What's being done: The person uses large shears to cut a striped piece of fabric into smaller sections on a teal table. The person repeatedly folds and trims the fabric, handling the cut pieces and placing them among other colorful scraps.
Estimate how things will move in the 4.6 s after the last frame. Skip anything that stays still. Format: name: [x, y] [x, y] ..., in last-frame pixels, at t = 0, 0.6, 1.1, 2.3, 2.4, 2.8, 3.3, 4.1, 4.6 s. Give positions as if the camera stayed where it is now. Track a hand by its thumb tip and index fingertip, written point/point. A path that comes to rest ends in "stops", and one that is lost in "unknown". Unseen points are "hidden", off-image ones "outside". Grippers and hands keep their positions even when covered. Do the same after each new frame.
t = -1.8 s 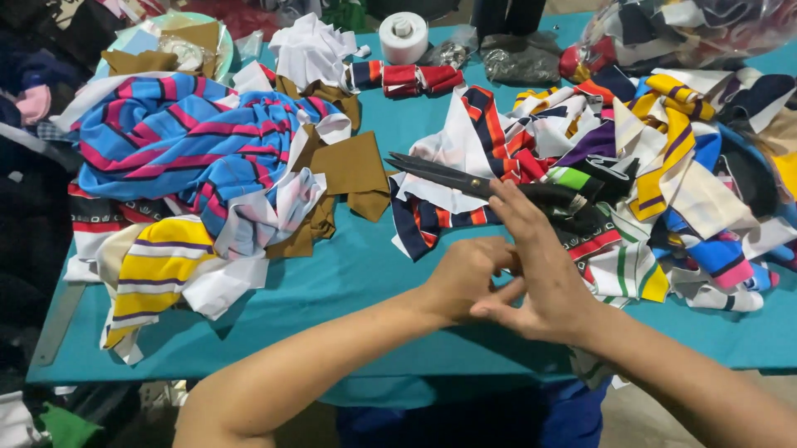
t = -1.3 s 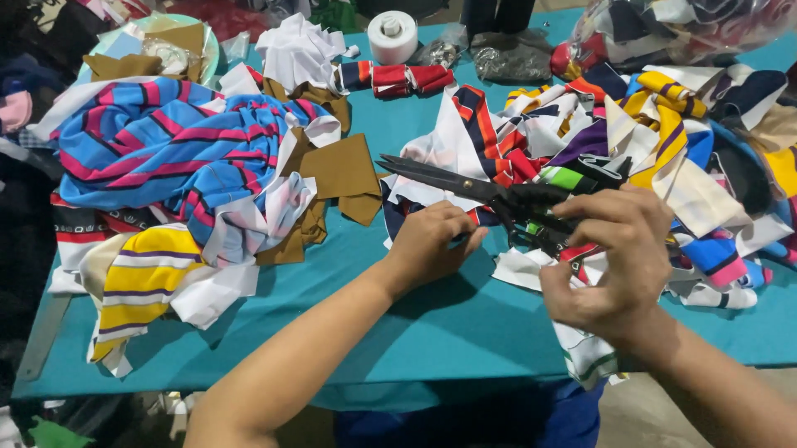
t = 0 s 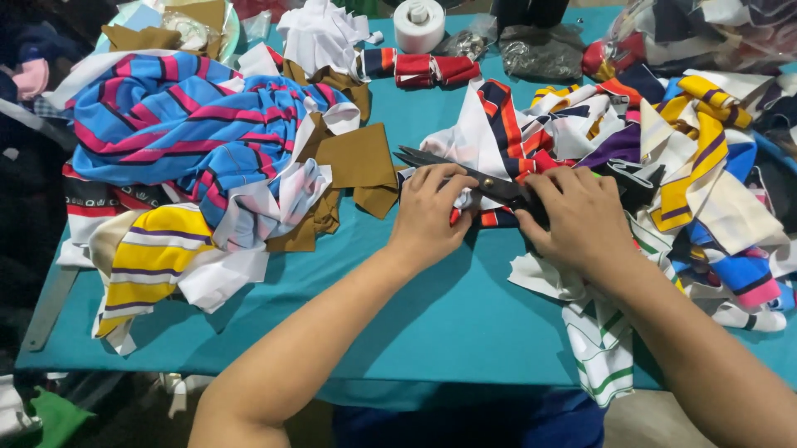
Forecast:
large black shears: [492, 185] [503, 180] [455, 202] [480, 178] [489, 155] [482, 165] [560, 120] [557, 124] [501, 151]
navy and orange striped fabric with white backing: [476, 147] [482, 148] [472, 155] [460, 158] [460, 159] [462, 154] [479, 176] [451, 176] [455, 184]
left hand: [468, 210]/[474, 188] [467, 191]/[448, 202] [486, 198]/[489, 199] [491, 208]/[481, 205] [485, 221]/[474, 205] [483, 211]/[486, 205] [465, 226]/[476, 217] [381, 132]/[371, 109] [420, 166]/[424, 156]
right hand: [521, 212]/[529, 181] [526, 207]/[550, 173] [494, 241]/[502, 191] [499, 260]/[499, 199] [501, 252]/[513, 191] [511, 230]/[520, 169] [538, 190]/[578, 141] [538, 179]/[579, 145] [542, 216]/[535, 163]

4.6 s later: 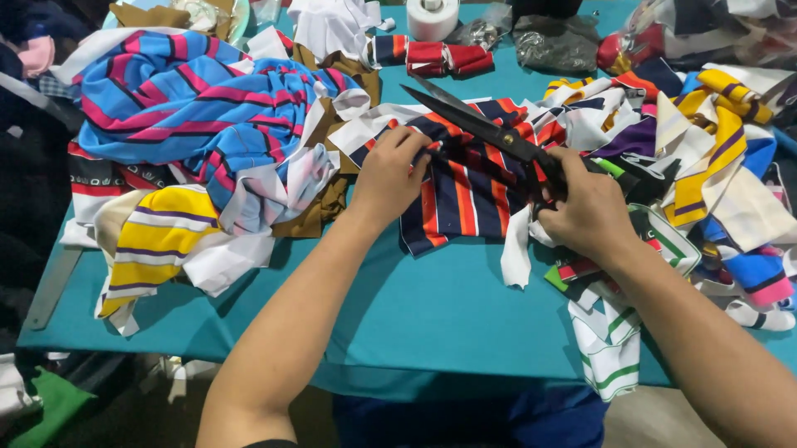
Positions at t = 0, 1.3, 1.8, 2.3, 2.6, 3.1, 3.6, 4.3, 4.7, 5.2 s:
large black shears: [511, 142] [520, 139] [623, 93] [521, 143] [535, 127] [507, 143] [571, 117] [541, 128] [559, 126] [534, 136]
navy and orange striped fabric with white backing: [461, 177] [462, 179] [470, 167] [464, 169] [465, 165] [457, 172] [462, 156] [451, 148] [456, 151] [446, 142]
left hand: [426, 158]/[430, 147] [437, 182]/[432, 157] [458, 192]/[459, 171] [461, 194]/[453, 184] [440, 181]/[442, 171] [442, 159]/[406, 186] [463, 177]/[446, 141] [447, 182]/[478, 180] [450, 199]/[478, 201] [457, 197]/[477, 163]
right hand: [549, 210]/[544, 157] [553, 206]/[556, 152] [570, 152]/[628, 114] [546, 209]/[546, 155] [541, 195]/[565, 150] [535, 208]/[545, 159] [543, 177]/[588, 135] [537, 193]/[567, 139] [534, 192]/[569, 147] [525, 209]/[557, 156]

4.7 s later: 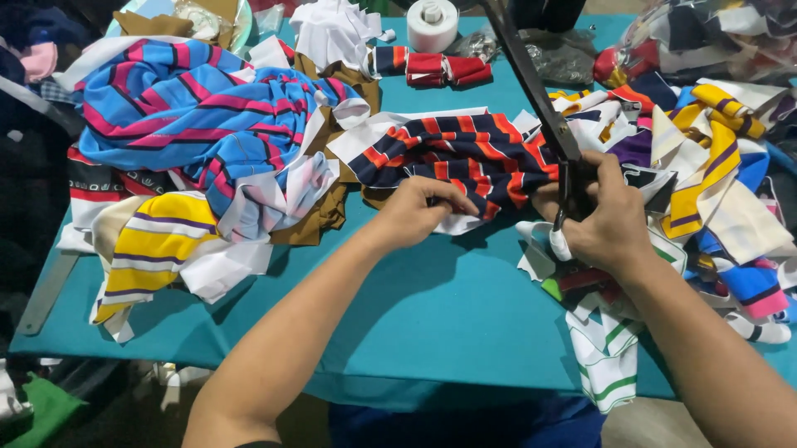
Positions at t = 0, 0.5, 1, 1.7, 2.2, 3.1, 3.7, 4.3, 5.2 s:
large black shears: [560, 137] [535, 146] [545, 132] [562, 108] [509, 165] [461, 230] [445, 219] stops
navy and orange striped fabric with white backing: [458, 159] [448, 151] [453, 148] [456, 146] [457, 143] [445, 140] stops
left hand: [451, 207]/[479, 210] [459, 205]/[479, 172] [451, 183]/[470, 162] [454, 184]/[459, 140] [432, 163]/[425, 117] [390, 132]/[378, 95] [401, 142]/[390, 101] [413, 154]/[400, 105] [415, 157]/[400, 99]
right hand: [535, 201]/[569, 158] [525, 218]/[558, 166] [527, 199]/[566, 158] [530, 169]/[559, 126] [548, 227]/[503, 205] [508, 277]/[468, 277] [468, 271]/[449, 262] [463, 275]/[451, 264] [468, 282]/[454, 265]

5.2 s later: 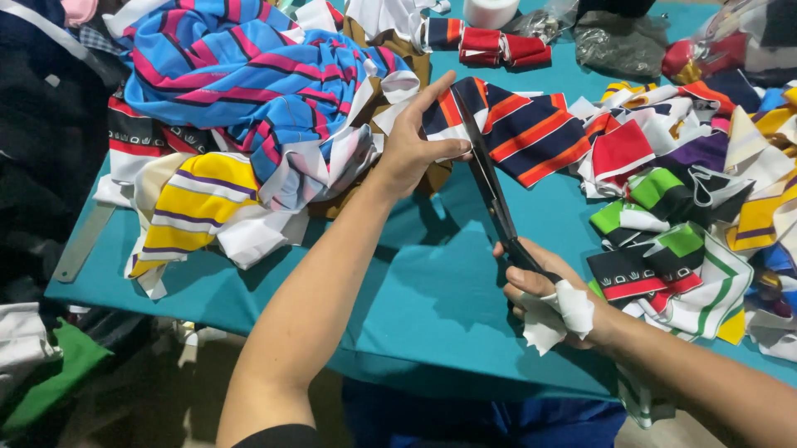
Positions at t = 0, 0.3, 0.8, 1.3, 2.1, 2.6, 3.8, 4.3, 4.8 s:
large black shears: [497, 209] [498, 210] [501, 209] [502, 209] [503, 210] [505, 210] [524, 93] [679, 45] [578, 94]
navy and orange striped fabric with white backing: [501, 124] [501, 125] [503, 125] [502, 125] [505, 125] [505, 127] [483, 128] [540, 147] [527, 139]
left hand: [468, 138]/[456, 75] [471, 139]/[454, 75] [475, 142]/[456, 74] [477, 149]/[460, 76] [480, 155]/[463, 79] [480, 160]/[464, 80] [451, 136]/[461, 88] [509, 198]/[526, 126] [519, 199]/[526, 132]
right hand: [512, 275]/[493, 255] [504, 279]/[493, 260] [512, 279]/[493, 257] [507, 281]/[496, 258] [498, 279]/[498, 264] [499, 277]/[500, 263] [528, 158]/[547, 111] [678, 145]/[708, 63] [556, 169]/[570, 126]

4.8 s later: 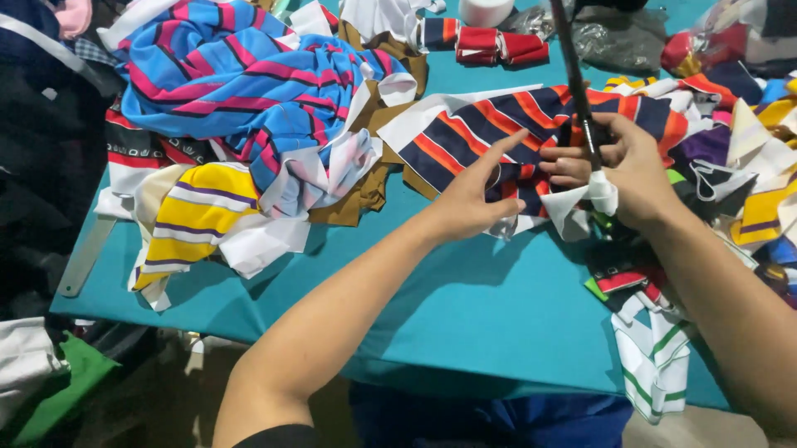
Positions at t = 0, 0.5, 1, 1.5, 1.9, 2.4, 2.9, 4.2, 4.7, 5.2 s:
large black shears: [579, 93] [594, 96] [606, 94] [581, 99] [583, 98] [579, 99] [575, 103] [555, 112] [553, 89] [532, 94]
navy and orange striped fabric with white backing: [529, 139] [527, 142] [523, 146] [529, 141] [522, 141] [521, 139] [519, 139] [516, 131] [507, 131] [495, 126]
left hand: [522, 200]/[528, 132] [485, 148]/[497, 143] [454, 102]/[456, 85] [480, 166]/[487, 180] [494, 149]/[478, 148] [510, 156]/[496, 150] [500, 188]/[541, 185] [490, 173]/[533, 158] [483, 163]/[519, 152] [468, 143]/[496, 112]
right hand: [559, 170]/[572, 125] [554, 162]/[602, 111] [557, 161]/[611, 107] [541, 166]/[589, 108] [549, 167]/[598, 108] [549, 168]/[595, 112] [554, 168]/[597, 109] [546, 181]/[579, 114] [533, 171]/[559, 94] [516, 169]/[548, 114]

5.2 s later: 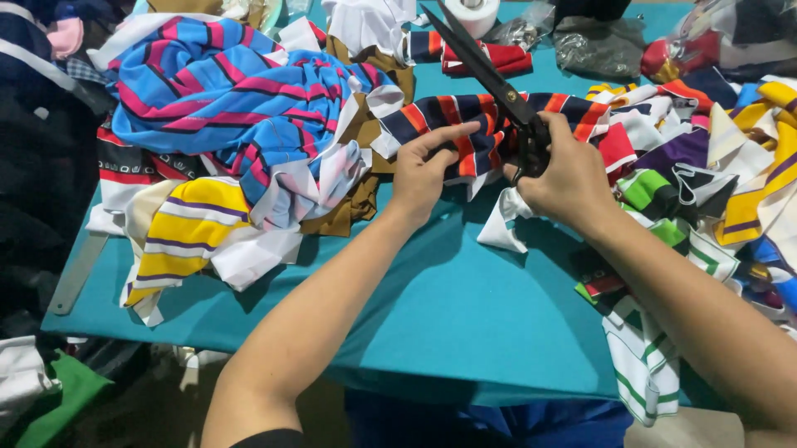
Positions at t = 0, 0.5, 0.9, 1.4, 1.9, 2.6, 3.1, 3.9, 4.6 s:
large black shears: [514, 102] [581, 59] [572, 132] [542, 158] [520, 184] [508, 192] [503, 191] [503, 197] [500, 197]
navy and orange striped fabric with white backing: [479, 134] [504, 136] [500, 136] [494, 130] [480, 110] [481, 109] [492, 110] stops
left hand: [454, 152]/[480, 121] [497, 175]/[513, 152] [485, 166]/[507, 143] [463, 116]/[468, 88] [428, 99]/[423, 60] [448, 117]/[436, 65] [472, 133]/[451, 70] [472, 136]/[452, 70] [452, 115]/[447, 68]
right hand: [502, 176]/[531, 121] [581, 137]/[606, 75] [551, 205]/[544, 153] [575, 225]/[525, 183] [600, 231]/[518, 210] [584, 236]/[505, 214] [544, 256]/[497, 223] [525, 259]/[496, 226] [517, 264]/[493, 229]

